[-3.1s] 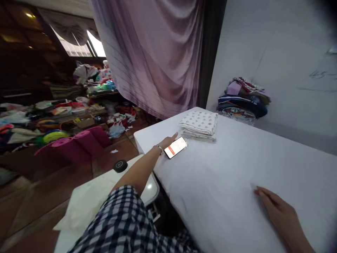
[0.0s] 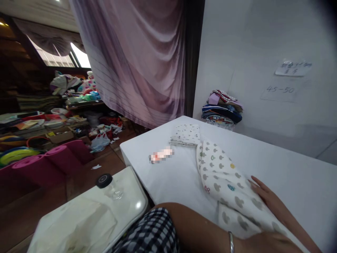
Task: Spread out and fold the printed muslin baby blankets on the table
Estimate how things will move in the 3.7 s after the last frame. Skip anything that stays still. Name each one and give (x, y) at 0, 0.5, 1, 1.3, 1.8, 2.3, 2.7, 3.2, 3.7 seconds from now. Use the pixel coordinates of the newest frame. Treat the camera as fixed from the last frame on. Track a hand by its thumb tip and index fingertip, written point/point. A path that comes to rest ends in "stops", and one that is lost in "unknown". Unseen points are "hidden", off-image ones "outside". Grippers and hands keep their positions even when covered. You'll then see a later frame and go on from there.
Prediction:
white mushroom-print muslin blanket: hidden (290, 222) (291, 235) (294, 233) (288, 242) outside outside outside (325, 140)
right hand: (253, 183)/(250, 176) (317, 191)/(315, 180) (293, 242)/(285, 224) outside/(266, 218) (278, 252)/(271, 223) unknown

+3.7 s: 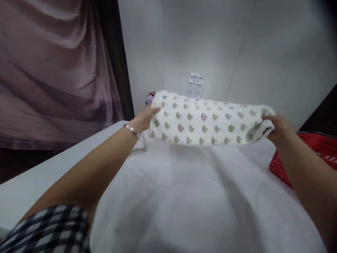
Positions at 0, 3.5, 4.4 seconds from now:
white mushroom-print muslin blanket: (208, 123) (206, 186) (213, 190)
left hand: (162, 110)/(164, 107) (136, 164)/(138, 163) (171, 194)/(170, 188)

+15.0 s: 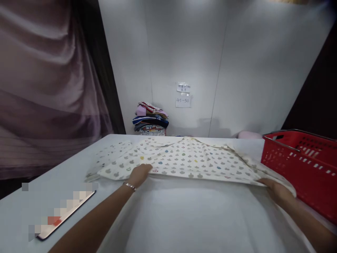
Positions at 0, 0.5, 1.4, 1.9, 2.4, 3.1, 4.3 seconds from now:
white mushroom-print muslin blanket: (190, 160) (204, 217) (172, 207) (170, 196) (178, 199) (171, 193) (181, 193)
left hand: (145, 172)/(153, 170) outside (98, 203)/(99, 204) (127, 196)/(131, 189) (146, 164)/(143, 174) (143, 154)/(144, 156) (152, 172)/(152, 159)

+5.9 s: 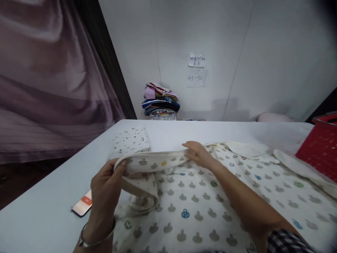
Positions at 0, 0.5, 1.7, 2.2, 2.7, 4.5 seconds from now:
white mushroom-print muslin blanket: (216, 200) (215, 211) (192, 215) (201, 218) (183, 210) (210, 187)
left hand: (125, 162)/(125, 161) (125, 168)/(126, 166) (101, 137)/(105, 137) unknown
right hand: (187, 154)/(183, 147) (192, 160)/(188, 157) (222, 121)/(219, 118) outside/(321, 116) (228, 107)/(221, 102) (228, 152)/(232, 154)

